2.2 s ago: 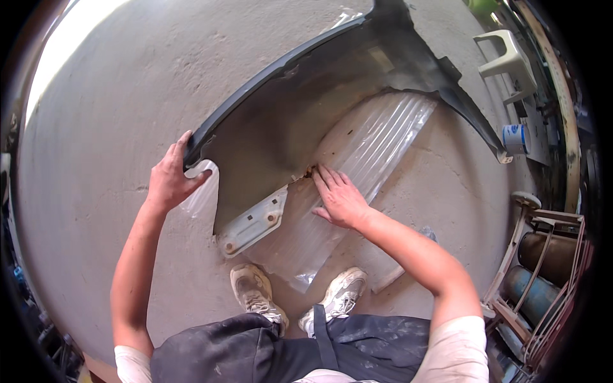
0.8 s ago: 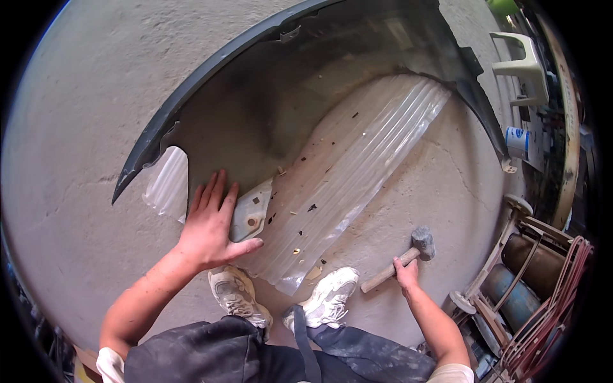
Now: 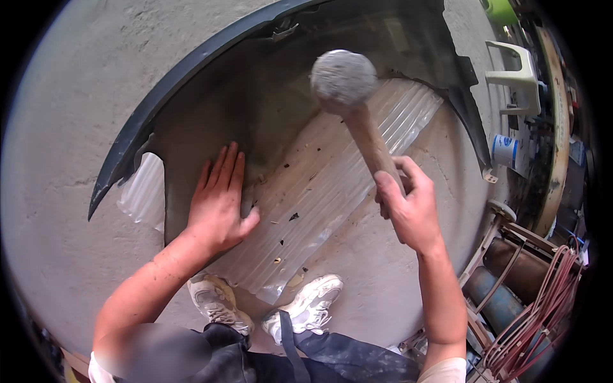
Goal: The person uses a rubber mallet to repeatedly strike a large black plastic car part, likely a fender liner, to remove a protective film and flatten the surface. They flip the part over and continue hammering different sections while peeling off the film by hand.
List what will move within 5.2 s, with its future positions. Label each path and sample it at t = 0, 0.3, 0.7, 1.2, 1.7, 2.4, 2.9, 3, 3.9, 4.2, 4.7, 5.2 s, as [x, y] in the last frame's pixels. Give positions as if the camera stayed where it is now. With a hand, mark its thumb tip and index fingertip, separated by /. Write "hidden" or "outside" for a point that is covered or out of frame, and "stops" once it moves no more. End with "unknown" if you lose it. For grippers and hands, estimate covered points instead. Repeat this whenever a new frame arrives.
black car fender panel: [287, 72] [294, 73] [309, 77] [308, 75] [311, 71] [297, 80] [296, 73] [298, 81] [303, 65] [300, 73] stops
rubber mallet with wooden handle: [362, 124] [344, 117] [417, 83] [384, 80] [444, 80] [344, 92] [345, 96] [353, 93] [316, 141] [436, 78] [382, 63] [389, 54]
left hand: [253, 209]/[239, 153] [251, 209]/[241, 154] [256, 209]/[242, 155] [258, 209]/[244, 152] [256, 209]/[244, 151] [256, 214]/[245, 155] [259, 213]/[249, 153] [256, 215]/[246, 155] [251, 199]/[216, 146] [246, 243]/[227, 181] [240, 240]/[227, 186] [239, 241]/[230, 188]
right hand: [382, 174]/[382, 171] [356, 155]/[363, 157] [405, 154]/[405, 149] [387, 155]/[394, 162] [403, 155]/[406, 160] [363, 127]/[383, 151] [371, 150]/[385, 163] [377, 142]/[389, 166] [326, 186]/[335, 193] [405, 197]/[365, 186] [397, 188]/[368, 199] [404, 186]/[369, 192]

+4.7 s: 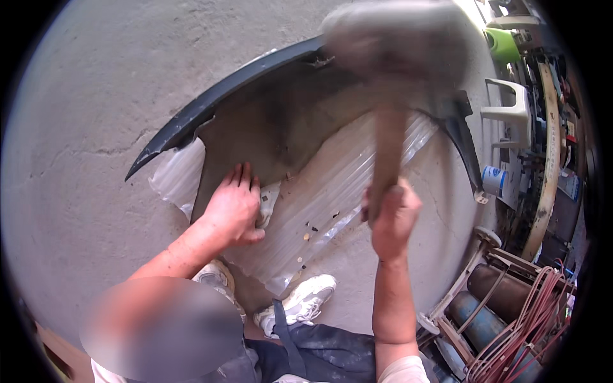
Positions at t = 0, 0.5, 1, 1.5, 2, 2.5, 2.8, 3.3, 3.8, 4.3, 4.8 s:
black car fender panel: [321, 96] [320, 94] [313, 93] [318, 93] [329, 86] [340, 79] [327, 83] [303, 95] [329, 96] [301, 98] [279, 102]
rubber mallet with wooden handle: [392, 101] [396, 95] [384, 101] [403, 121] [356, 154] [313, 131] [360, 147] [416, 184] [435, 153] [433, 148] [427, 133]
right hand: [394, 180]/[371, 194] [398, 179]/[372, 190] [377, 180]/[363, 193] [370, 187]/[347, 199] [342, 190]/[344, 195] [329, 176]/[343, 191] [402, 192]/[411, 210] [426, 226]/[411, 248] [429, 186]/[417, 204] [430, 180]/[420, 194] [422, 170]/[412, 185]

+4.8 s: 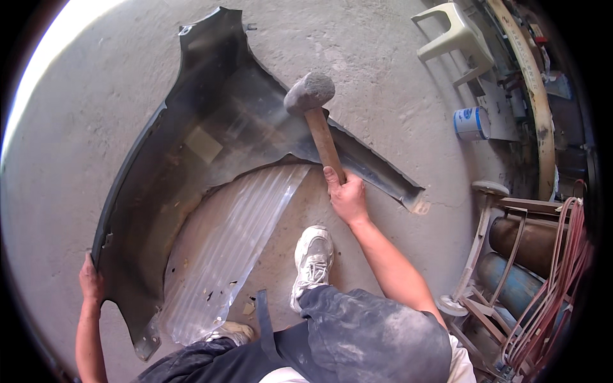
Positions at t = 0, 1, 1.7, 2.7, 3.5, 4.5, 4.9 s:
black car fender panel: [182, 165] [187, 166] [188, 160] [184, 165] [191, 165] [187, 170] [192, 173]
rubber mallet with wooden handle: [318, 123] [354, 46] outside [307, 79] [382, 134] [491, 68] [302, 70]
right hand: [324, 169]/[333, 185] [376, 109]/[360, 145] [427, 77]/[392, 104] [331, 141]/[336, 166] [323, 186]/[325, 182] [421, 145]/[364, 141] [335, 136]/[326, 169]

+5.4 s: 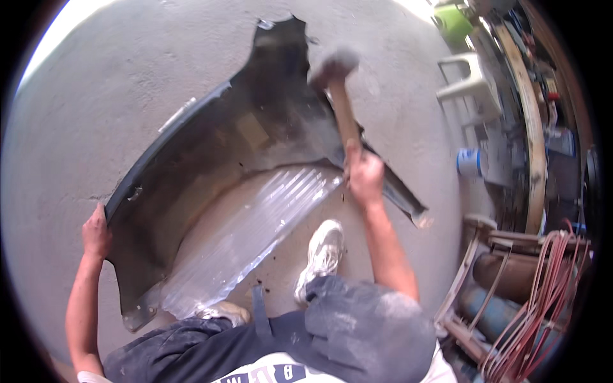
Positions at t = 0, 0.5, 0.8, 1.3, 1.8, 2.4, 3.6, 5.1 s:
rubber mallet with wooden handle: [340, 98] [339, 92] [411, 70] [435, 59] [428, 60] [365, 144] [341, 124] [361, 120]
right hand: [345, 148]/[345, 166] [342, 142]/[340, 159] [360, 127]/[354, 143] [384, 120]/[361, 137] [382, 126]/[367, 145] [342, 184]/[350, 185] [347, 185]/[352, 186] [355, 181]/[360, 187]

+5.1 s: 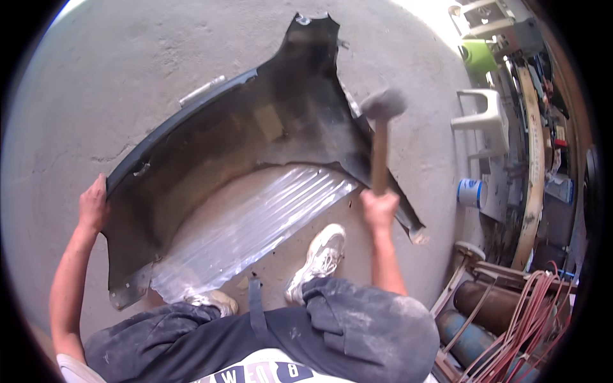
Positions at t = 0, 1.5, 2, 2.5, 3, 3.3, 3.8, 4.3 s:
rubber mallet with wooden handle: [381, 132] [395, 114] [339, 134] [418, 172] [444, 196] [344, 98] [334, 91] [334, 99]
right hand: [365, 190]/[369, 196] [369, 184]/[375, 188] [341, 180]/[349, 178] [341, 176]/[345, 174] [351, 175]/[355, 177] [342, 166]/[349, 168] [346, 160]/[353, 160] [342, 166]/[350, 166]

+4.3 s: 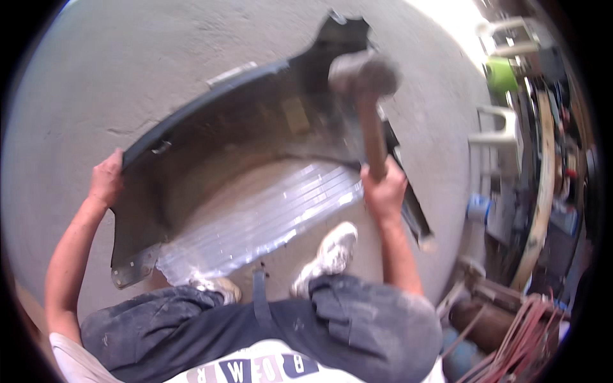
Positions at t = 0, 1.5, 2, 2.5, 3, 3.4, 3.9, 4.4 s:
black car fender panel: [266, 123] [264, 123] [263, 123] [249, 123] [261, 116] [261, 123] [263, 125] [270, 119]
rubber mallet with wooden handle: [368, 103] [346, 124] [352, 110] [288, 137] [264, 171] [264, 235] [268, 211] [268, 211]
left hand: [116, 176]/[117, 152] [116, 176]/[116, 152] [115, 178]/[115, 153] [114, 177]/[116, 153] [114, 176]/[115, 155] [116, 181]/[114, 156] [116, 221]/[104, 195] [151, 157]/[146, 122]
right hand: [367, 169]/[375, 171] [348, 180]/[357, 180] [342, 170]/[353, 166] [306, 182]/[321, 177] [294, 215]/[307, 209] [301, 253]/[309, 246] [395, 137]/[400, 132] [383, 161]/[389, 164]

